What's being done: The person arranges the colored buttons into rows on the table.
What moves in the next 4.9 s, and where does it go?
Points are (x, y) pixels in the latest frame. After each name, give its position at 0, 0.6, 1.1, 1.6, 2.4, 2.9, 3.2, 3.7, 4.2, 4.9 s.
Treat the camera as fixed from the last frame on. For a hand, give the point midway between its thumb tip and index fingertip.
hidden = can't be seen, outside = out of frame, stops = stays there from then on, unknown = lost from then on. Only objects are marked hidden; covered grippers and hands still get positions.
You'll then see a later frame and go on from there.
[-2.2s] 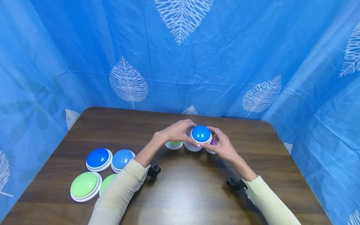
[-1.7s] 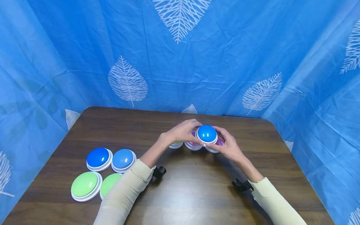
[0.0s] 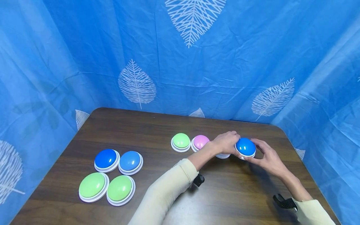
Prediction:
left hand: (243, 149) (243, 152) (241, 152) (242, 154) (241, 151) (228, 140) (211, 138) (185, 145) (169, 145) (146, 152)
right hand: (250, 150) (249, 153) (247, 153) (247, 153) (248, 150) (238, 142) (223, 139) (200, 142) (184, 145) (160, 154)

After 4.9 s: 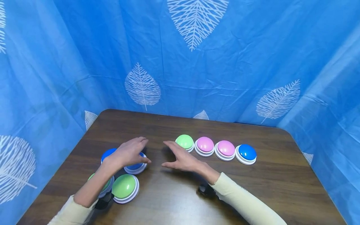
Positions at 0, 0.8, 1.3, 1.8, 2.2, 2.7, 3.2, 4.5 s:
light blue button: (136, 163) (136, 163) (136, 163) (136, 163) (135, 161) (136, 161) (136, 160) (155, 155)
left hand: (150, 151) (140, 159) (138, 164) (135, 164) (136, 164) (136, 164) (137, 164) (155, 158)
right hand: (164, 154) (149, 158) (145, 162) (141, 163) (139, 163) (137, 164) (138, 163) (156, 158)

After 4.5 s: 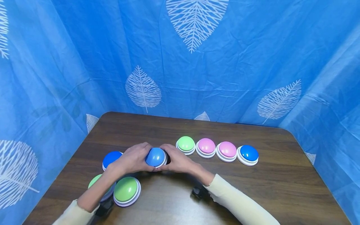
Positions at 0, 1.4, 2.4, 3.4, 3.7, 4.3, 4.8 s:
light blue button: (156, 157) (178, 160) (186, 162) (187, 165) stops
left hand: (156, 160) (178, 162) (184, 165) (186, 167) (186, 167) (168, 167) (151, 177)
right hand: (157, 160) (181, 162) (188, 165) (190, 167) (190, 167) (180, 165) (162, 175)

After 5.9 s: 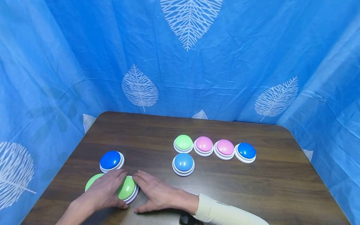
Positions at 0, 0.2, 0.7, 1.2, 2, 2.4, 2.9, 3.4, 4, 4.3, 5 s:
green button: (125, 189) (125, 189) (123, 189) (123, 188) (132, 179) (142, 174) (152, 169) (165, 164) (179, 160) (186, 159) (197, 157)
left hand: (128, 193) (127, 194) (121, 196) (123, 195) (131, 185) (140, 179) (151, 173) (163, 168) (178, 164) (183, 164) (195, 162)
right hand: (133, 195) (132, 193) (125, 191) (124, 188) (134, 178) (143, 172) (154, 167) (167, 162) (181, 159) (188, 159) (199, 157)

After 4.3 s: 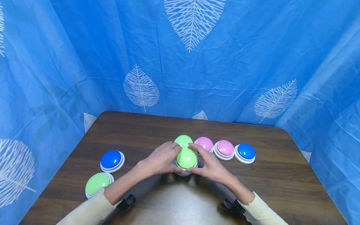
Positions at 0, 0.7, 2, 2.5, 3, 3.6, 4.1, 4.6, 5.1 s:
green button: (187, 159) (198, 157) (207, 159) (207, 162) (207, 163) (207, 166) stops
left hand: (184, 163) (196, 162) (204, 163) (204, 165) (204, 166) (204, 168) (204, 168) (203, 166) (190, 160)
right hand: (189, 158) (200, 157) (209, 158) (208, 161) (208, 162) (209, 165) (208, 165) (207, 161) (194, 157)

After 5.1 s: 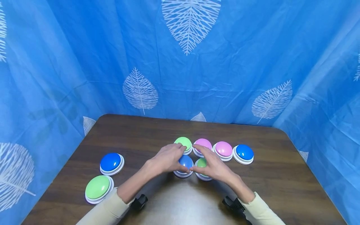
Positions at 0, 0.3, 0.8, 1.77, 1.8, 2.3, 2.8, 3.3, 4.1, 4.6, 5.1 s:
dark blue button: (111, 163) (111, 163) (111, 163) (111, 163) (111, 163) (111, 163) (112, 163) (112, 163) (115, 161) (118, 157) (129, 154)
left hand: (189, 161) (179, 160) (153, 155) (109, 162) (109, 162) (109, 166) (110, 166) (110, 166) (112, 165) (116, 160) (128, 157)
right hand: (192, 158) (181, 160) (160, 161) (125, 166) (124, 166) (123, 166) (118, 165) (116, 165) (118, 163) (121, 159) (132, 156)

